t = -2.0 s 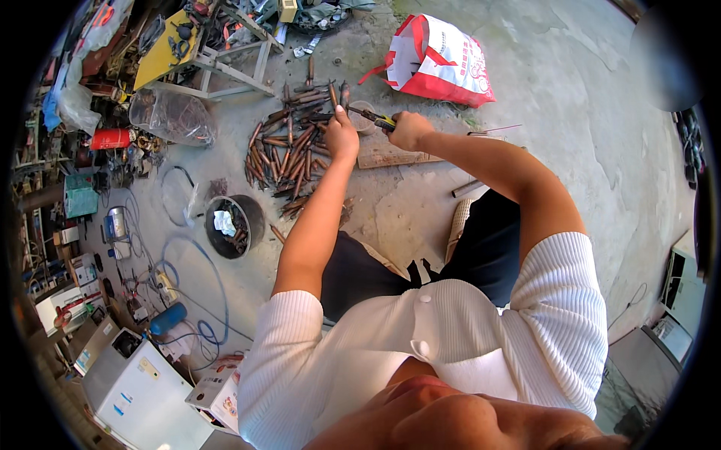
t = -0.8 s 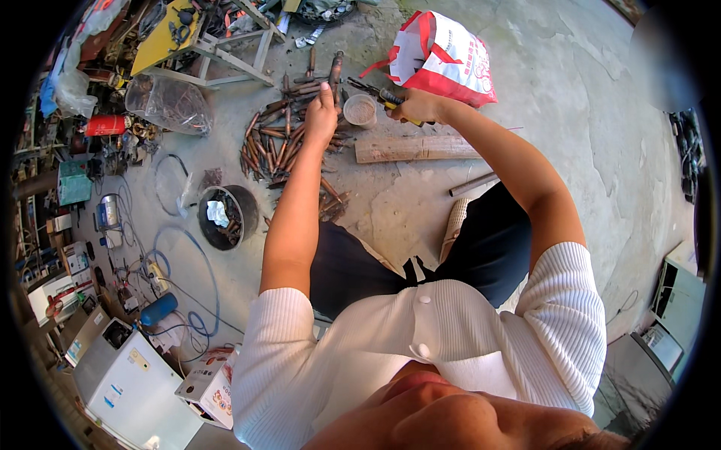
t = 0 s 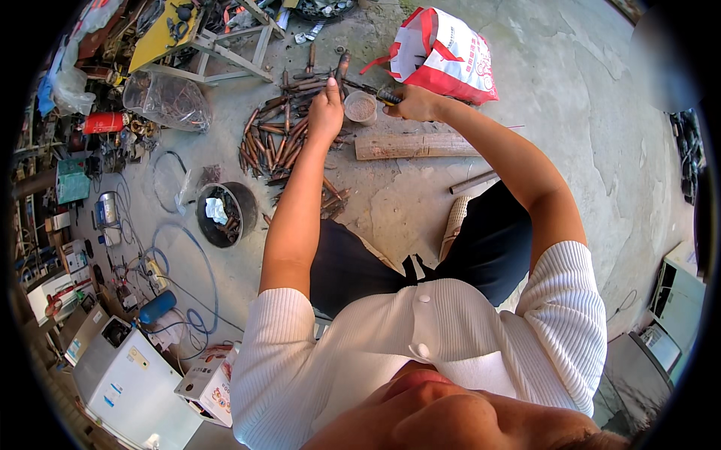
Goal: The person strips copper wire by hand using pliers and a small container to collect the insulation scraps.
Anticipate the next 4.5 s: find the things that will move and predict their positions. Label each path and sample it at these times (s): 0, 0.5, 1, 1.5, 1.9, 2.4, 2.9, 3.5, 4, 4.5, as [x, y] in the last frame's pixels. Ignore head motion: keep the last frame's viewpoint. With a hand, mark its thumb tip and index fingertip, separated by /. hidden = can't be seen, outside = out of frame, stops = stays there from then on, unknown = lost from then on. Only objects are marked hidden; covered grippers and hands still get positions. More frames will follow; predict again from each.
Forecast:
yellow and black pliers: [377, 92] [378, 95] [384, 97] [393, 96] [381, 95] [380, 96] [380, 98] [380, 99] [368, 102] [375, 107]
left hand: [332, 79]/[341, 102] [335, 79]/[339, 100] [335, 80]/[347, 104] [325, 81]/[341, 100] [328, 80]/[343, 97] [336, 84]/[347, 95] [338, 85]/[350, 98] [324, 85]/[345, 99] [386, 98]/[391, 104] [394, 106]/[394, 112]
right hand: [386, 111]/[398, 112] [384, 114]/[391, 112] [393, 111]/[397, 105] [401, 114]/[403, 107] [389, 118]/[394, 114] [388, 117]/[395, 115] [388, 118]/[399, 121] [386, 110]/[394, 107] [375, 127]/[379, 121] [379, 135]/[387, 126]

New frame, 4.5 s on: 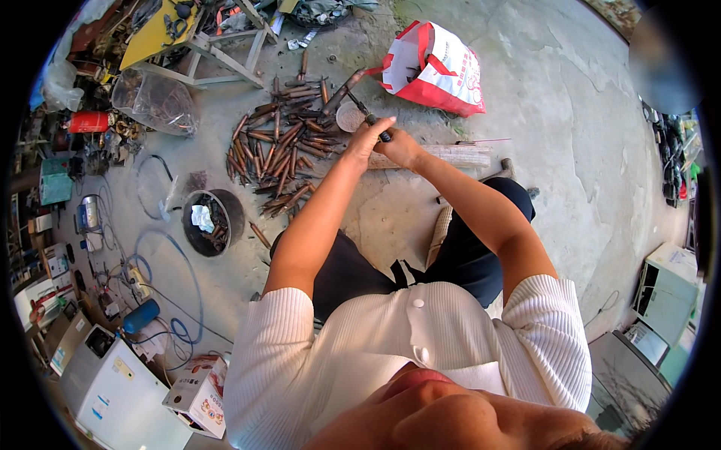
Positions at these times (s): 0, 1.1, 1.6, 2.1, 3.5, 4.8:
yellow and black pliers: [370, 118] [367, 131] [365, 116] [366, 113] [370, 92] [365, 100]
tarnished copper tube: [342, 91] [346, 111] [339, 95] [332, 91] [332, 86] [330, 71]
left hand: [389, 118]/[388, 124] [382, 130]/[383, 142] [384, 112]/[380, 130] [332, 101]/[325, 103] [329, 94]/[344, 97] [322, 82]/[328, 86]
right hand: [373, 147]/[380, 138] [373, 157]/[383, 144] [376, 141]/[387, 130] [380, 134]/[391, 121] [378, 123]/[368, 108] [368, 125]/[380, 95]

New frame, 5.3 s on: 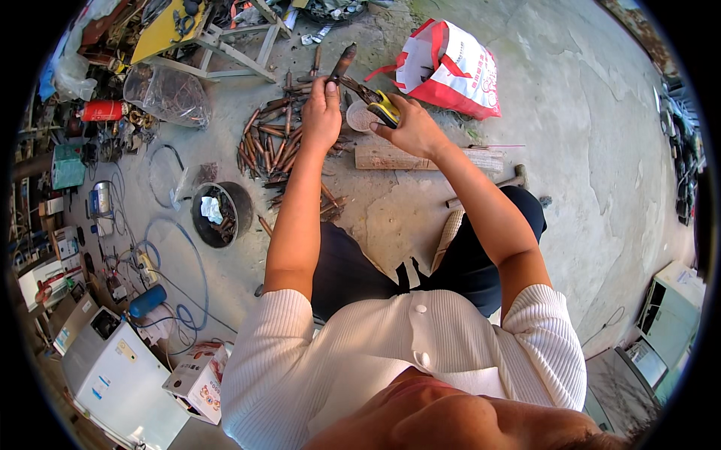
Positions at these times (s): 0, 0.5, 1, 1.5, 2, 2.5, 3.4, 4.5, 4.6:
yellow and black pliers: [374, 100] [377, 104] [380, 114] [383, 124] [385, 119] [377, 115] stops
tarnished copper tube: [339, 71] [346, 73] [350, 84] [356, 99] [357, 94] [341, 84] [348, 84] stops
left hand: [333, 82]/[333, 82] [338, 86]/[332, 81] [343, 91]/[334, 87] [348, 91]/[341, 107] [347, 89]/[345, 112] [329, 83]/[337, 112] [333, 79]/[338, 116] stops
right hand: [375, 128]/[390, 96] [379, 129]/[390, 104] [381, 130]/[388, 115] [386, 141]/[393, 132] [388, 140]/[395, 124] [379, 139]/[388, 114] [381, 135]/[392, 111] stops

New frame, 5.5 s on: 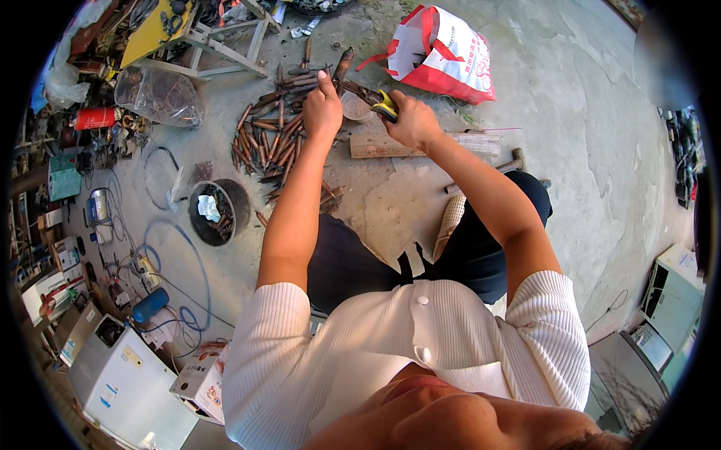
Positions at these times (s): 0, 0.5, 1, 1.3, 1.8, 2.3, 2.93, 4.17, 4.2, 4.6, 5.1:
yellow and black pliers: [376, 100] [390, 107] [376, 93] [367, 98] [363, 95] [359, 95] [362, 95] [377, 100] [377, 99] [385, 104] [376, 101]
tarnished copper tube: [340, 73] [351, 86] [332, 78] [326, 74] [321, 73] [317, 73] [322, 73] [336, 81] [336, 80] [343, 88] [335, 80]
left hand: [325, 72]/[333, 100] [337, 81]/[341, 116] [317, 85]/[337, 118] [312, 83]/[334, 114] [307, 79]/[328, 109] [303, 80]/[321, 108] [306, 80]/[321, 105] [320, 84]/[332, 112] [321, 84]/[333, 113] [330, 90]/[342, 116] [319, 85]/[334, 116]
right hand: [384, 116]/[392, 103] [405, 126]/[404, 111] [396, 105]/[389, 88] [381, 116]/[382, 95] [380, 116]/[384, 87] [379, 118]/[383, 92] [378, 116]/[381, 91] [396, 115]/[393, 96] [397, 114]/[394, 96] [396, 118]/[400, 106] [390, 114]/[392, 100]

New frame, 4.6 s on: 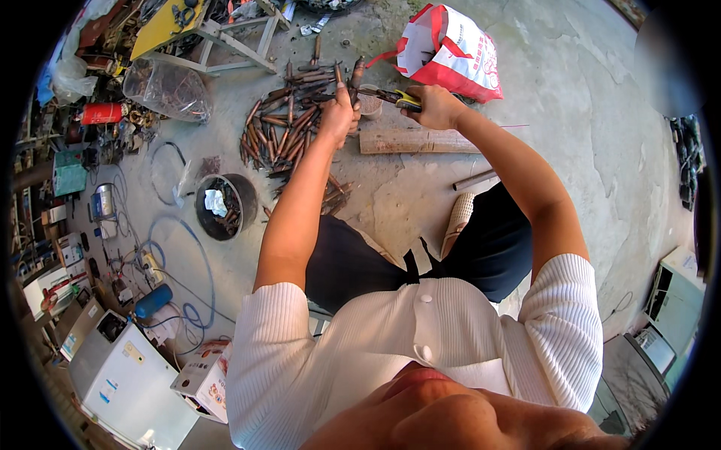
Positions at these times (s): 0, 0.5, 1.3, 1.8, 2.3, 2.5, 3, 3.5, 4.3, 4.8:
yellow and black pliers: [395, 99] [388, 96] [403, 101] [399, 100] [408, 108] [414, 109] [413, 119] [413, 128] [419, 158] [422, 159]
tarnished copper tube: [355, 82] [346, 75] [362, 86] [360, 91] [371, 94] [384, 91] [385, 104] [382, 110] [392, 144] [393, 148]
left hand: [342, 84]/[353, 110] [331, 79]/[345, 111] [350, 87]/[359, 115] [347, 92]/[358, 120] [341, 84]/[363, 112] [372, 114]/[387, 126] [432, 122]/[425, 122] [432, 129]/[425, 131] [435, 159]/[439, 165] [436, 152]/[440, 170]
right hand: [407, 113]/[410, 101] [401, 109]/[402, 95] [422, 115]/[418, 99] [417, 112]/[412, 98] [413, 119]/[415, 112] [414, 127]/[421, 134] [423, 145]/[420, 139] [419, 148]/[417, 147] [429, 177]/[431, 169] [433, 177]/[437, 175]

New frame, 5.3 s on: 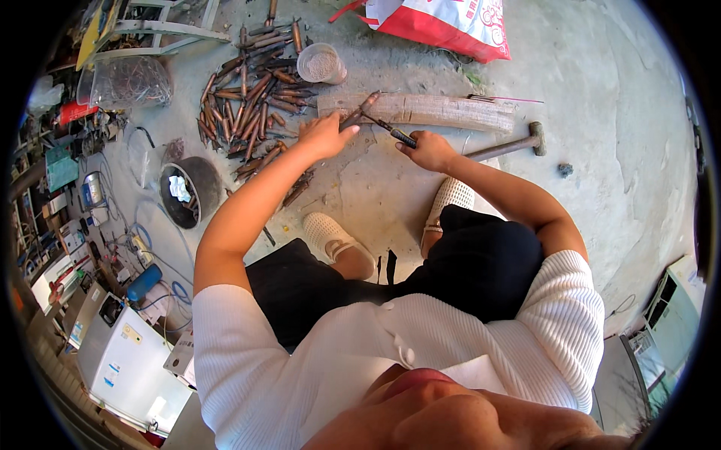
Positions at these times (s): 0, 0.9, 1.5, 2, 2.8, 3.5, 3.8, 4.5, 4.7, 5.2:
yellow and black pliers: [394, 132] [402, 93] stops
tarnished copper tube: [356, 114] [306, 68] [310, 59] [317, 58] [316, 53] [315, 51] [318, 52] [312, 51] stops
left hand: [356, 125]/[336, 115] [298, 85]/[285, 81] [305, 66]/[293, 64] [311, 63]/[306, 64] [312, 60]/[305, 69] [311, 62]/[307, 61] [314, 63]/[309, 59] [302, 45]/[298, 55] [298, 43]/[296, 59] [305, 42]/[296, 52]
right hand: [398, 146]/[414, 149] [394, 100]/[414, 72] [319, 54]/[333, 44] [321, 61]/[334, 51] [322, 55]/[338, 46] [320, 47]/[324, 38] [325, 53]/[331, 42] [315, 47]/[330, 37] [314, 48]/[331, 39] [317, 54]/[322, 41]

